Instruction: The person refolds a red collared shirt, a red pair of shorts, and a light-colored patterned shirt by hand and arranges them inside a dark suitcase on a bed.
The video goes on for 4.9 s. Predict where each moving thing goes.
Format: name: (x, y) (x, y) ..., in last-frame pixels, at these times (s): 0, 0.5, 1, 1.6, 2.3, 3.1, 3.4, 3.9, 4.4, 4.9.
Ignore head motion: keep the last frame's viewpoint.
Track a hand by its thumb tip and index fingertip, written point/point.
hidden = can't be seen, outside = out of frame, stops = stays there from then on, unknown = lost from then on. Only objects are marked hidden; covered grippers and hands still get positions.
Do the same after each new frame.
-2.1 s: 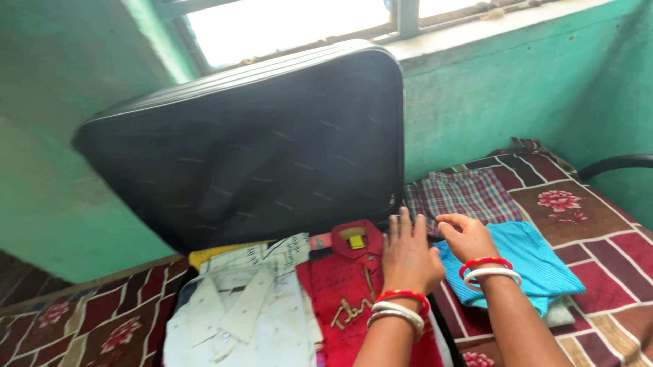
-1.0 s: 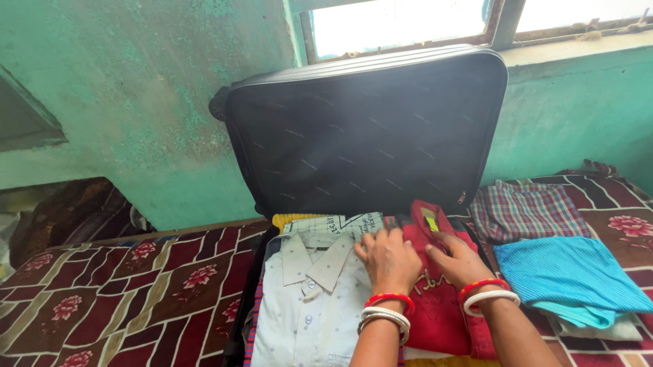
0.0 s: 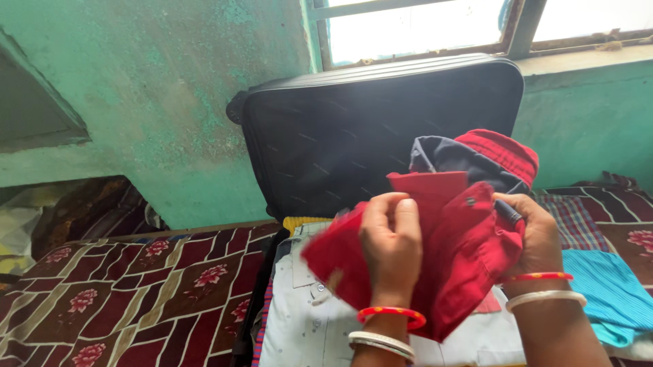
red collared shirt: (444, 229) (429, 250) (447, 247) (454, 234) (385, 287) (381, 287) (374, 285) (370, 285) (371, 282) (387, 279)
left hand: (408, 203)/(410, 201) (373, 236)/(347, 222) (367, 266)/(346, 269) (322, 234)/(317, 225) (282, 269)/(231, 250) (361, 266)/(331, 246) (341, 306)/(322, 244) (265, 276)/(248, 266) (283, 303)/(255, 286) (281, 299)/(264, 282)
right hand: (506, 199)/(492, 195) (475, 196)/(467, 200) (534, 191)/(532, 195) (568, 186)/(565, 189) (512, 249)/(513, 249) (408, 265)/(409, 245) (408, 262)/(409, 244) (410, 259)/(411, 241) (383, 244)/(386, 227) (309, 288)/(303, 271)

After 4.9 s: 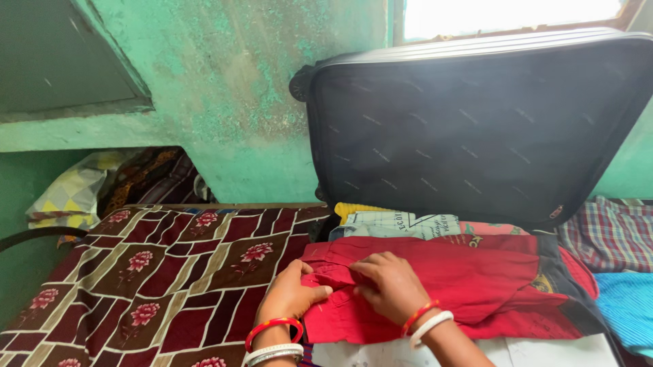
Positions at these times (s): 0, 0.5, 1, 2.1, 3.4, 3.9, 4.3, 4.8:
red collared shirt: (449, 287) (452, 281) (462, 281) (450, 284) (445, 287) (445, 288) (455, 287) (477, 283)
left hand: (327, 293)/(310, 273) (323, 274)/(320, 255) (321, 257)/(314, 226) (304, 259)/(307, 261) (300, 258)/(303, 252) (312, 260)/(312, 248) (341, 253)/(331, 224) (409, 267)/(400, 231)
right hand: (360, 286)/(354, 267) (407, 238)/(399, 229) (409, 236)/(402, 231) (359, 284)/(352, 267) (352, 266)/(348, 249) (345, 271)/(342, 252) (384, 243)/(361, 238) (425, 244)/(401, 248)

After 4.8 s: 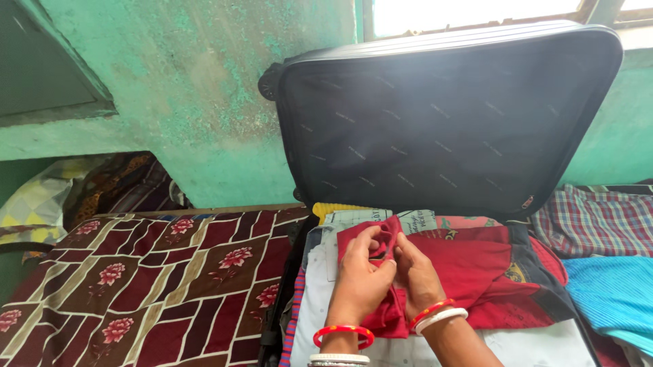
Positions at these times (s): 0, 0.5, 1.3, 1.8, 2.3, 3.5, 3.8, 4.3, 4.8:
red collared shirt: (454, 275) (458, 276) (451, 278) (455, 280) (454, 280) (477, 272) (494, 272) (500, 270) (493, 275)
left hand: (388, 262)/(377, 227) (351, 254)/(351, 226) (381, 271)/(365, 243) (380, 262)/(353, 238) (362, 260)/(341, 259) (458, 235)/(434, 231) (472, 233)/(465, 225) (445, 243)/(418, 239) (460, 250)/(438, 254)
right hand: (403, 239)/(380, 244) (392, 252)/(402, 225) (381, 247)/(381, 230) (401, 244)/(394, 232) (402, 244)/(392, 234) (475, 231)/(444, 239) (502, 241)/(491, 235) (542, 241)/(527, 237) (525, 259)/(542, 244)

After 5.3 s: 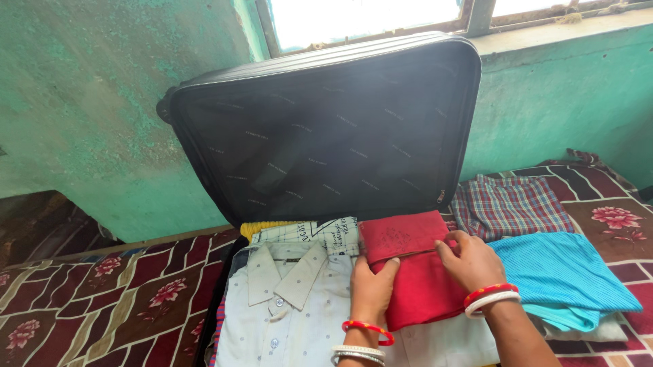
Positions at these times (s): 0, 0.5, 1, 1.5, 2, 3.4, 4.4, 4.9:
red collared shirt: (416, 269) (428, 230) (418, 246) (396, 255) (351, 283) (353, 291) stops
left hand: (395, 259)/(386, 254) (436, 248)/(443, 227) (454, 313)/(469, 289) (303, 249)/(346, 239) (310, 259)/(300, 248) (312, 260)/(286, 251) (305, 264)/(303, 253) (303, 265)/(288, 261)
right hand: (437, 243)/(449, 238) (448, 199)/(427, 215) (453, 226)/(432, 236) (439, 234)/(406, 213) (382, 262)/(378, 256) (371, 250)/(380, 227) (382, 256)/(389, 231) (401, 250)/(398, 241)

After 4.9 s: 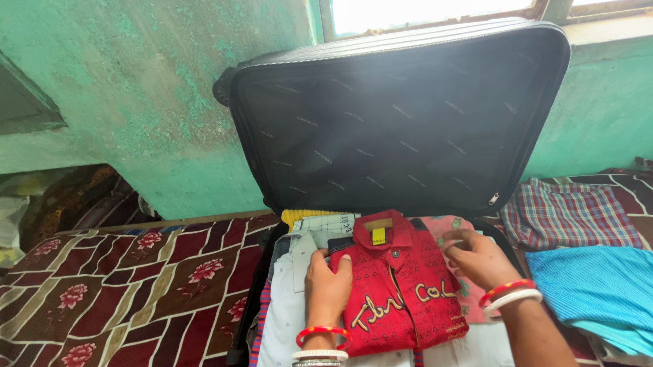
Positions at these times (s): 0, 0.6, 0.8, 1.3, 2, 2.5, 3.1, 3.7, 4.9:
red collared shirt: (398, 285) (395, 283) (395, 283) (397, 283) (402, 282) (433, 213) (414, 240) (412, 239) (392, 278)
left hand: (346, 255)/(329, 250) (344, 259)/(342, 255) (345, 259)/(338, 252) (358, 265)/(323, 254) (362, 252)/(363, 249) (450, 257)/(451, 245) (358, 213)/(356, 215) (346, 224)/(365, 202) (294, 271)/(284, 255)
right hand: (448, 249)/(443, 240) (439, 286)/(428, 271) (442, 279)/(433, 271) (441, 242)/(431, 257) (427, 247)/(438, 229) (486, 198)/(428, 217) (446, 242)/(424, 224) (433, 234)/(414, 214) (501, 236)/(527, 228)

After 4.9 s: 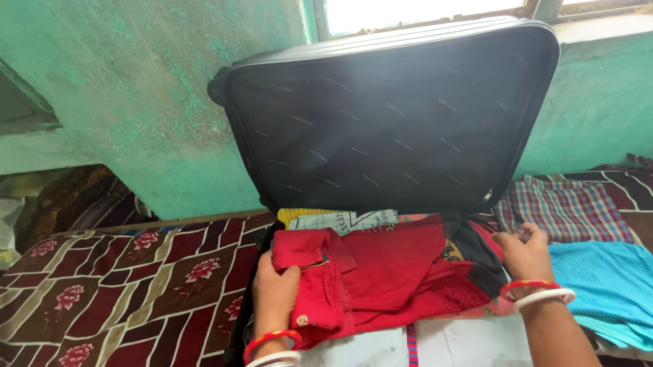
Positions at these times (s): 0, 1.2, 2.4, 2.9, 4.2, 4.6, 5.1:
red collared shirt: (388, 275) (375, 275) (379, 275) (374, 276) (399, 268) (406, 271) (395, 273)
left hand: (291, 270)/(281, 254) (276, 247)/(275, 235) (225, 280)/(223, 260) (231, 290)/(223, 256) (319, 251)/(315, 230) (301, 251)/(308, 232) (292, 268)/(278, 257)
right hand: (495, 232)/(521, 224) (371, 270)/(377, 244) (319, 293)/(309, 286) (299, 298)/(297, 268) (359, 234)/(332, 237) (377, 215)/(362, 213) (344, 250)/(336, 238)

